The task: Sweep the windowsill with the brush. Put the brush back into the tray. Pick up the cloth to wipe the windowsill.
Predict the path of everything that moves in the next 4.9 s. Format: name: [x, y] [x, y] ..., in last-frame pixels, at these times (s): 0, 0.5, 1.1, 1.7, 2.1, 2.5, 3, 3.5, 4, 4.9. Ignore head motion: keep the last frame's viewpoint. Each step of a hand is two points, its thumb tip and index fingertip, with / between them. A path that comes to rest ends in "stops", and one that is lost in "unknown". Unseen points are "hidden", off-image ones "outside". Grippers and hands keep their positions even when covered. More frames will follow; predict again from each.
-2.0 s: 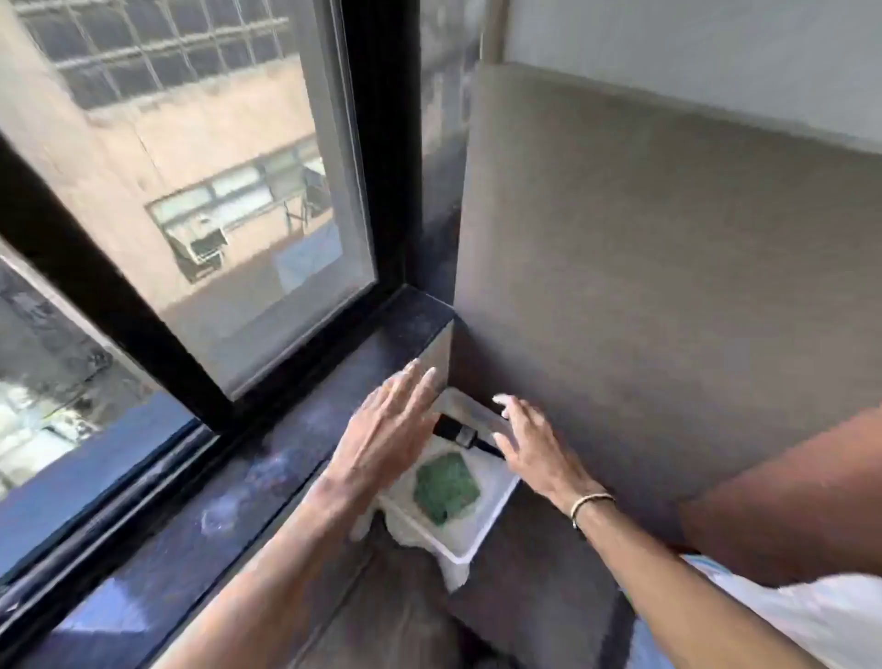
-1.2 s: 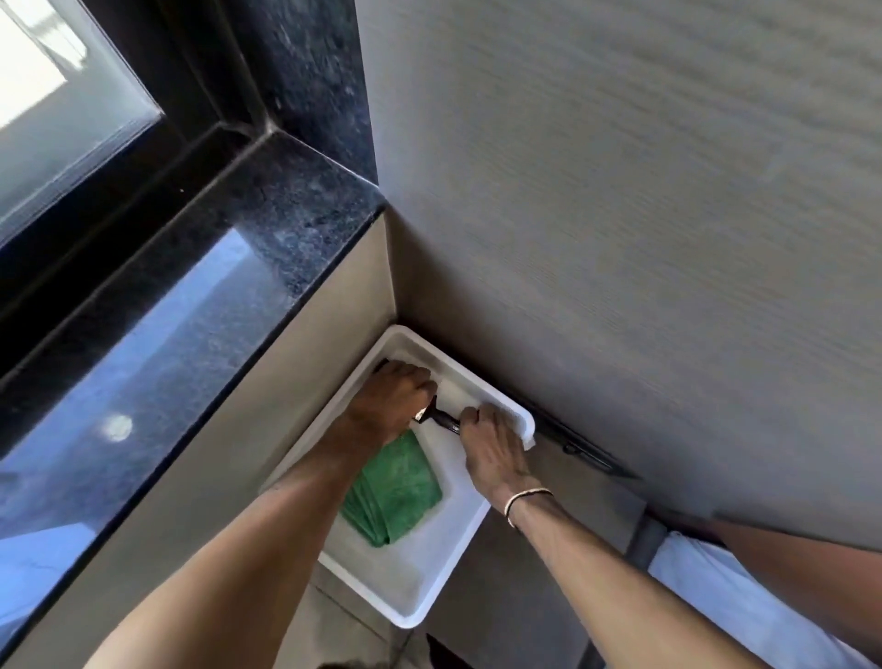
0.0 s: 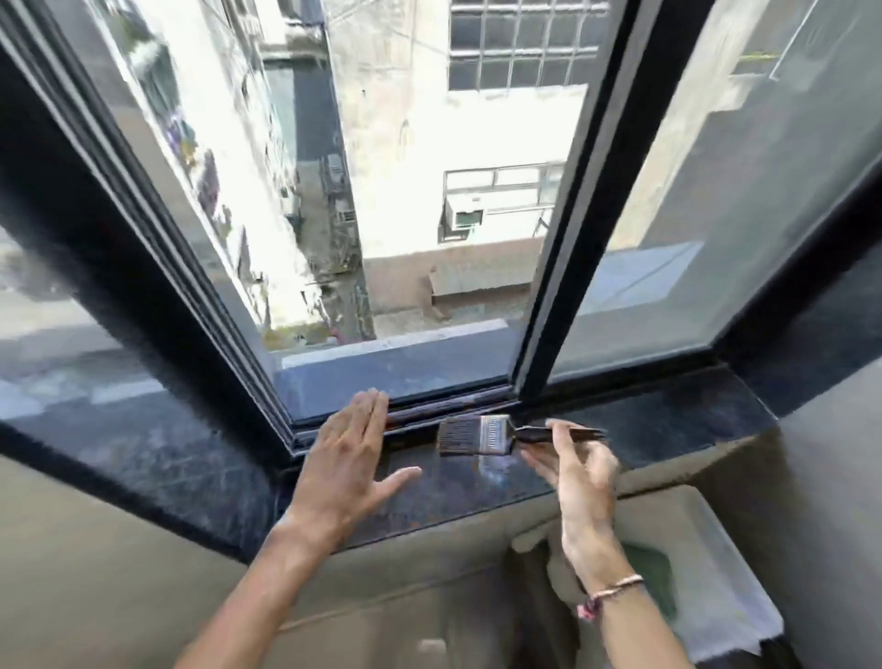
black paintbrush: [510, 435] [476, 366] [480, 362] [518, 381] [755, 598] [707, 552] [686, 555] [691, 554] [681, 555] [681, 555]
folded green cloth: [648, 579] [648, 579] [648, 579] [648, 579] [648, 579] [648, 579] [642, 588] [667, 578] [593, 474] [429, 400]
left hand: [418, 468]/[378, 401] [395, 453]/[347, 401] [383, 465]/[334, 416] [389, 467]/[339, 410] [626, 612]/[583, 510] [667, 572]/[635, 530] [649, 583]/[629, 562] [674, 578]/[655, 562] [590, 473]/[570, 449] [377, 460]/[331, 412]
right hand: [556, 428]/[548, 430] [485, 343]/[486, 353] [486, 332]/[490, 343] [519, 368]/[523, 369] [739, 647]/[727, 625] [726, 581]/[722, 584] [716, 587]/[706, 570] [705, 581]/[706, 575] [606, 473]/[589, 453] [405, 422]/[414, 378]

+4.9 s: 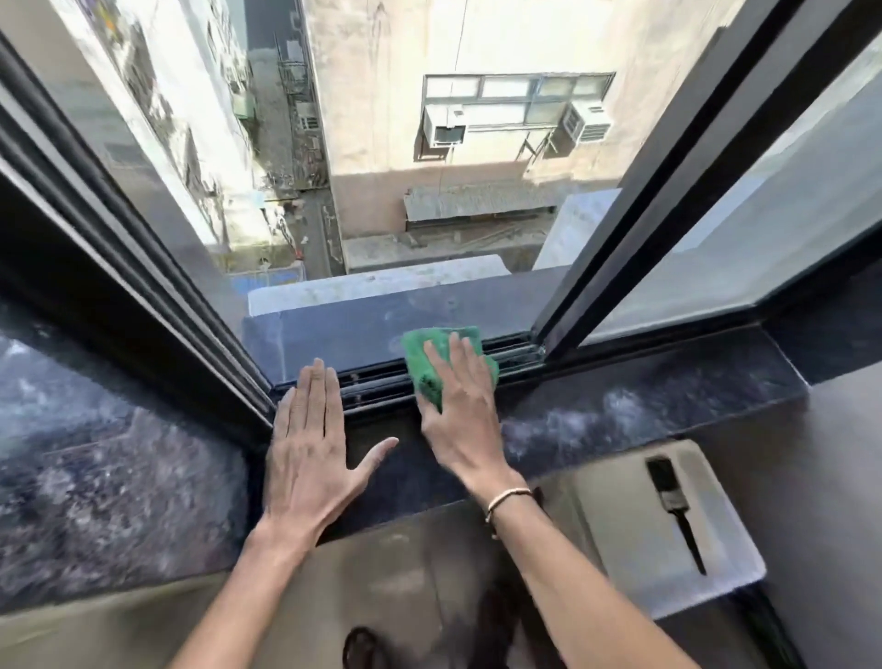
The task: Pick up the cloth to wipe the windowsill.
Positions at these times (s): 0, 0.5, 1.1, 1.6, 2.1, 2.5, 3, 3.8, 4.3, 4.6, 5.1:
folded green cloth: [446, 364] [500, 344] [591, 428] [650, 391] [472, 440] [614, 435] [454, 447] [384, 484] [669, 391] [579, 445] [675, 541]
left hand: [386, 436]/[325, 376] [397, 448]/[328, 376] [409, 433]/[377, 385] [413, 431]/[391, 382] [387, 426]/[376, 384] [369, 436]/[361, 392] [360, 434]/[356, 389] [354, 429]/[357, 383] [375, 442]/[363, 394] [407, 432]/[388, 385] [685, 518]/[652, 487]
right hand: [418, 390]/[429, 338] [492, 375]/[487, 321] [634, 423]/[627, 408] [664, 373]/[679, 368] [450, 452]/[474, 413] [619, 446]/[623, 420] [442, 477]/[434, 435] [336, 543]/[346, 471] [654, 404]/[662, 373] [561, 475]/[569, 421] [735, 512]/[680, 505]

